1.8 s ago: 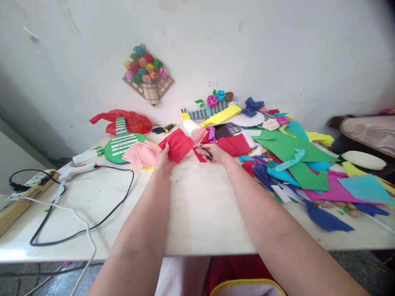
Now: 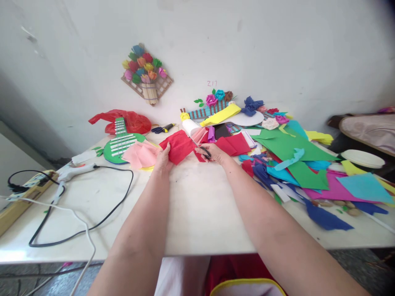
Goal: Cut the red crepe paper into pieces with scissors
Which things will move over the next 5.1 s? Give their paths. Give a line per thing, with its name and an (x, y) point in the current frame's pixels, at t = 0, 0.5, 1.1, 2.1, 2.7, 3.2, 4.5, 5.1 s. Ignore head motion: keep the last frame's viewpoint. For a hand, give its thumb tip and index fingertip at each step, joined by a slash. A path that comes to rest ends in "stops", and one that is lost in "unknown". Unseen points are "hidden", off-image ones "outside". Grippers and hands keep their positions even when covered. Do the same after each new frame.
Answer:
black-handled scissors: (201, 150) (201, 150) (201, 150) (202, 144) (207, 142) (208, 140) (211, 143) (206, 150)
red crepe paper piece: (179, 146) (178, 146) (178, 146) (185, 150) (186, 154) (187, 155) (173, 144) (174, 144)
left hand: (171, 142)/(171, 141) (170, 143)/(171, 142) (169, 142)/(170, 141) (178, 144)/(179, 143) (181, 148)/(182, 146) (182, 149)/(182, 148) (165, 142)/(166, 141) (165, 142)/(166, 139)
right hand: (194, 152)/(200, 153) (194, 152)/(199, 154) (193, 153)/(198, 154) (197, 146)/(203, 150) (199, 145)/(203, 143) (200, 143)/(205, 139) (203, 141)/(208, 143) (200, 155)/(202, 153)

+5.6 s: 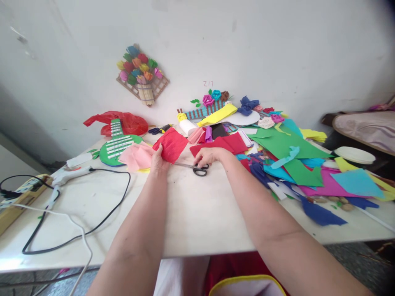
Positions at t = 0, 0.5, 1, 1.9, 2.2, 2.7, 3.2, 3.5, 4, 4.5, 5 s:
red crepe paper piece: (172, 145) (172, 145) (172, 145) (173, 145) (172, 144) (169, 144) (171, 144) (176, 144) (184, 143) (187, 141) (189, 155)
smaller red crepe paper piece: (199, 150) (199, 150) (198, 151) (197, 152) (200, 151) (194, 155) (190, 161) stops
left hand: (163, 143)/(165, 140) (164, 143)/(164, 140) (164, 143)/(165, 140) (164, 143)/(164, 139) (163, 143)/(163, 139) (160, 143)/(161, 139) (162, 143)/(164, 138) (166, 142)/(167, 138) (171, 145)/(171, 143) (173, 143)/(175, 146) (175, 149)/(176, 156)
right hand: (200, 168)/(195, 166) (207, 157)/(199, 154) unknown

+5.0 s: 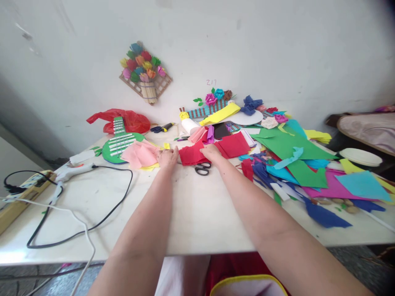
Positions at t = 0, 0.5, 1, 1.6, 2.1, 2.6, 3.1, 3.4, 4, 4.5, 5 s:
left hand: (177, 147)/(178, 155) (183, 150)/(176, 156) (182, 153)/(180, 155) (188, 151)/(183, 151) (182, 143)/(183, 150) (186, 145)/(186, 151) (188, 147)/(185, 150) (186, 145)/(187, 150) (187, 150)/(183, 151) (182, 152)/(180, 153) (180, 151)/(177, 148)
right hand: (201, 151)/(201, 149) (200, 151)/(200, 149) (201, 150)/(201, 151) (200, 149)/(201, 150) (197, 146)/(197, 147) (194, 145)/(192, 144) (197, 148)/(196, 147) (198, 148)/(198, 149) (199, 148)/(199, 148) (198, 153)/(199, 153) (197, 154)/(197, 153)

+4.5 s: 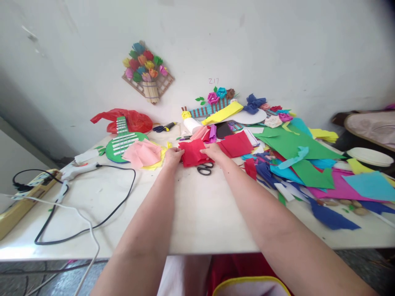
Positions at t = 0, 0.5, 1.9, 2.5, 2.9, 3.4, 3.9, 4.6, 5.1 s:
left hand: (185, 151)/(182, 153) (182, 151)/(179, 147) (182, 152)/(174, 142) (184, 151)/(175, 140) (183, 152)/(174, 141) (181, 156)/(183, 149) (185, 155)/(184, 149) (186, 157)/(185, 151) (186, 157)/(185, 152)

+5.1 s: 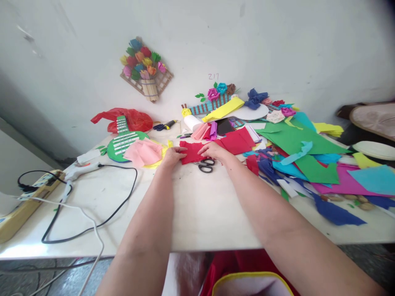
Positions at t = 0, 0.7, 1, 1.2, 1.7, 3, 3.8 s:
left hand: (187, 155)/(186, 149) (187, 156)/(186, 149) (187, 156)/(186, 149) (187, 156)/(186, 148) (186, 156)/(187, 149) (185, 153)/(181, 144) (184, 150)/(179, 143)
right hand: (202, 156)/(198, 154) (203, 157)/(198, 156) (203, 157)/(198, 156) (202, 157)/(199, 155) (202, 158)/(199, 155) (188, 157)/(190, 149) (187, 159)/(188, 151)

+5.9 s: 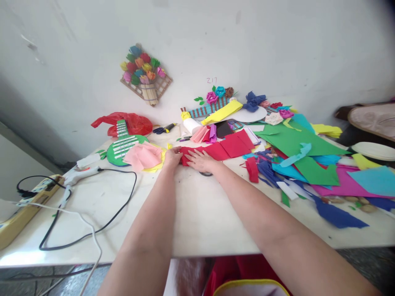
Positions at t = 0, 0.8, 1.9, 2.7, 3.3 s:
left hand: (183, 154)/(181, 147) (183, 155)/(176, 148) (179, 152)/(175, 144) (178, 153)/(175, 145) (176, 154)/(170, 147)

